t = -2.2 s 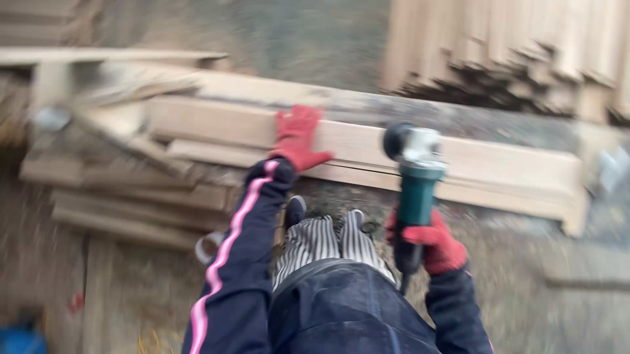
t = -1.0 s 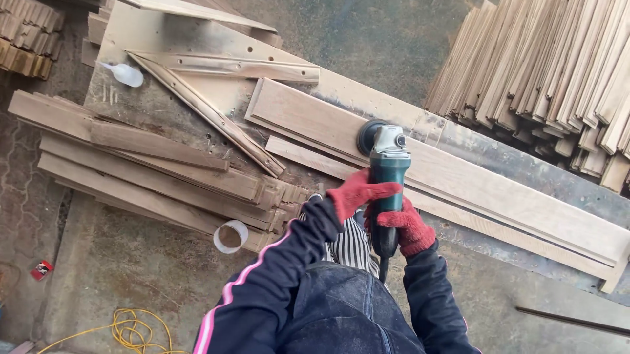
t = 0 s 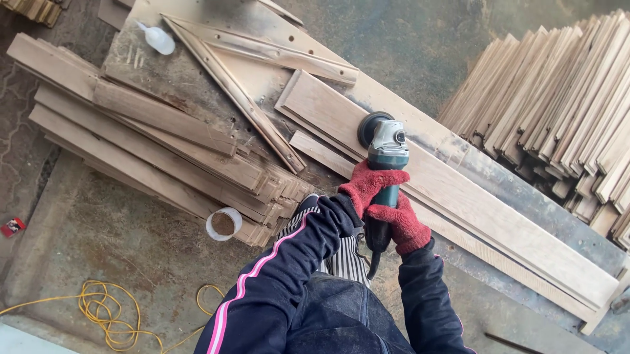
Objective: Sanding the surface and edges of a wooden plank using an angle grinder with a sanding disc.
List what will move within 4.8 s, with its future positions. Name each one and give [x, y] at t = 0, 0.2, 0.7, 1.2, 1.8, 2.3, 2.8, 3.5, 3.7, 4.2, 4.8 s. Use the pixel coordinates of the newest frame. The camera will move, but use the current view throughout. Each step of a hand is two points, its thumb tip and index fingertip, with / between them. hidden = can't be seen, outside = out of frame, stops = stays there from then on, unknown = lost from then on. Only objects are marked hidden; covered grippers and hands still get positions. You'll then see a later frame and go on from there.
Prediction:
teal angle grinder: [385, 175] [370, 162] [335, 132] [324, 124] [404, 182] [472, 232] [409, 195] [310, 136] [337, 153] [298, 132] [322, 127]
left hand: [407, 172]/[393, 162] [391, 159]/[378, 150] [355, 133]/[348, 123] [341, 114]/[330, 114] [425, 175]/[409, 167] [492, 234]/[472, 218] [431, 191]/[413, 181] [332, 124]/[320, 126] [358, 141]/[348, 138] [324, 119]/[316, 125] [341, 116]/[331, 115]
right hand: [362, 215]/[370, 195] [349, 204]/[356, 186] [313, 173]/[323, 159] [306, 164]/[315, 152] [385, 217]/[390, 204] [453, 263]/[455, 249] [394, 234]/[398, 219] [294, 179]/[301, 161] [316, 193]/[322, 175] [282, 174]/[290, 159] [303, 167]/[312, 154]

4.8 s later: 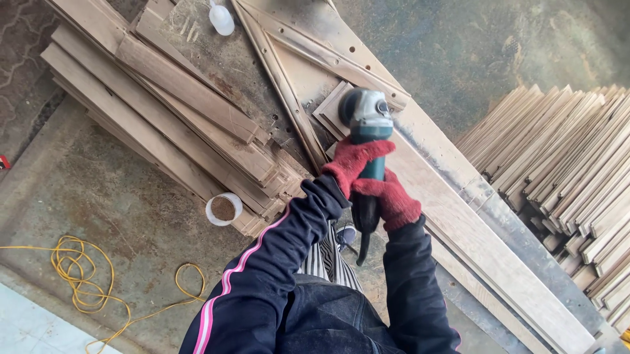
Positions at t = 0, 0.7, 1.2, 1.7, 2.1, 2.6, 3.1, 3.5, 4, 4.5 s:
teal angle grinder: [369, 149] [367, 142] [431, 208] [433, 217] [370, 148] [369, 144] [366, 139] [357, 150] [357, 141] [423, 204]
left hand: [391, 143]/[375, 137] [392, 134]/[375, 129] [457, 208]/[436, 193] [456, 214]/[435, 200] [389, 139]/[373, 134] [387, 134]/[372, 131] [387, 131]/[372, 131] [380, 139]/[368, 137] [378, 134]/[364, 129] [449, 209]/[431, 192]
right hand: [347, 187]/[354, 174] [346, 177]/[353, 166] [407, 238]/[411, 223] [411, 249]/[415, 233] [351, 185]/[357, 174] [344, 179]/[352, 170] [345, 177]/[352, 166] [340, 189]/[347, 174] [339, 179]/[345, 166] [401, 234]/[400, 219]

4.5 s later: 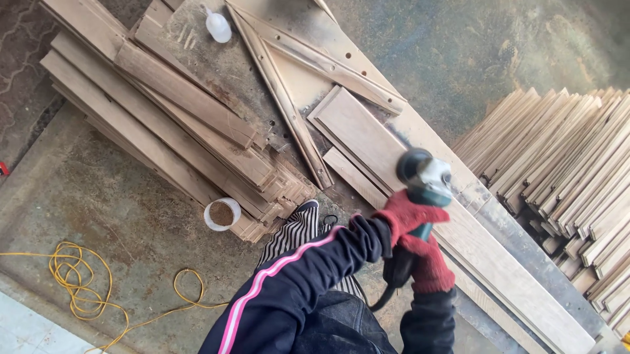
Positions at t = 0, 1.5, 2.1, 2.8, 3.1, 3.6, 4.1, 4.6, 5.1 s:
teal angle grinder: [420, 209] [360, 141] [377, 165] [422, 221] [379, 165] [442, 234] [427, 218] [391, 178] [417, 213]
left hand: [447, 214]/[429, 197] [377, 128]/[365, 129] [403, 158]/[385, 149] [443, 223]/[428, 205] [398, 159]/[381, 149] [463, 234]/[445, 217] [446, 218]/[428, 203] [411, 171]/[393, 161] [433, 212]/[418, 198]
right hand: [399, 240]/[398, 225] [341, 177]/[346, 167] [361, 200]/[365, 187] [396, 245]/[400, 232] [359, 197]/[364, 185] [420, 255]/[422, 244] [407, 245]/[410, 231] [373, 209]/[377, 198] [396, 240]/[401, 229]

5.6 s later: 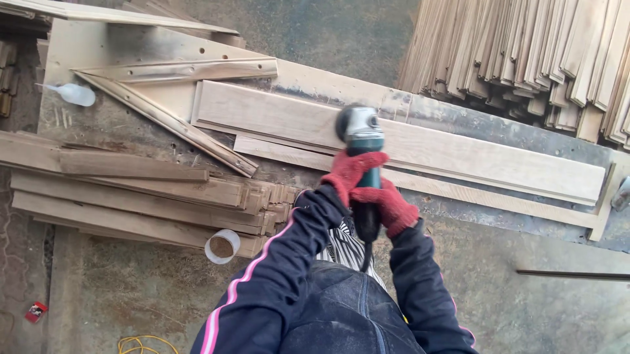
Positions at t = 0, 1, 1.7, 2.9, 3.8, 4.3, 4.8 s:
teal angle grinder: [365, 164] [353, 163] [271, 132] [265, 131] [252, 122] [269, 129] [309, 141]
left hand: [381, 156]/[370, 149] [373, 154]/[360, 149] [288, 114]/[277, 117] [278, 110]/[274, 115] [265, 102]/[260, 110] [284, 112]/[277, 116] [323, 124]/[314, 126]
right hand: [346, 194]/[352, 182] [337, 197]/[344, 185] [261, 166]/[268, 156] [253, 165]/[261, 154] [244, 157]/[253, 147] [259, 166]/[264, 154] [297, 176]/[303, 165]

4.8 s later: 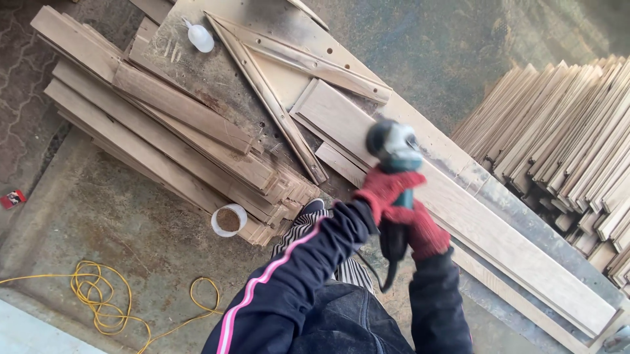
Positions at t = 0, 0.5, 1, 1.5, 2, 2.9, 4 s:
teal angle grinder: [398, 182] [382, 168] [376, 148] [445, 241] [352, 158] [410, 198] [368, 173]
left hand: [423, 175]/[401, 167] [399, 189]/[397, 161] [402, 138]/[378, 134] [475, 244]/[451, 224] [375, 149]/[355, 143] [433, 190]/[411, 181] [389, 183]/[382, 161]
right hand: [377, 211]/[379, 200] [365, 198]/[368, 186] [361, 182]/[364, 171] [423, 266]/[425, 253] [339, 194]/[344, 182] [386, 226]/[389, 215] [351, 211]/[353, 195]

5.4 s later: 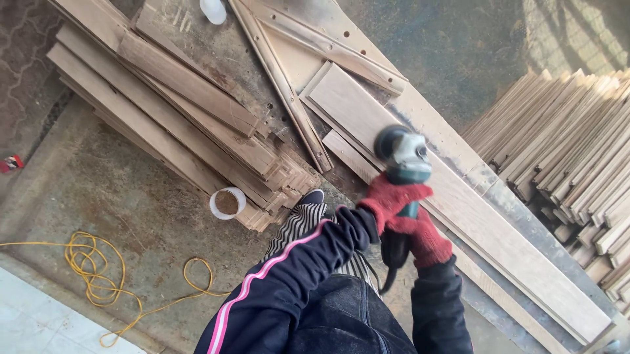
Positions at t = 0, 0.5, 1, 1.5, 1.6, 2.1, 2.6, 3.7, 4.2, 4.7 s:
teal angle grinder: [405, 191] [364, 136] [367, 159] [387, 155] [384, 158] [354, 121] [348, 130] [461, 254] [438, 210] [405, 190]
left hand: [429, 200]/[419, 177] [391, 128]/[370, 124] [394, 151]/[374, 142] [405, 142]/[386, 136] [405, 147]/[386, 140] [370, 102]/[354, 103] [369, 103]/[357, 110] [489, 266]/[469, 239] [451, 210]/[438, 201] [425, 197]/[412, 180]
right hand: [381, 221]/[383, 207] [350, 173]/[353, 161] [350, 191]/[352, 178] [363, 185]/[368, 172] [361, 187]/[366, 177] [343, 154]/[348, 144] [340, 163]/[345, 152] [433, 273]/[436, 262] [416, 233]/[421, 222] [375, 214]/[382, 203]

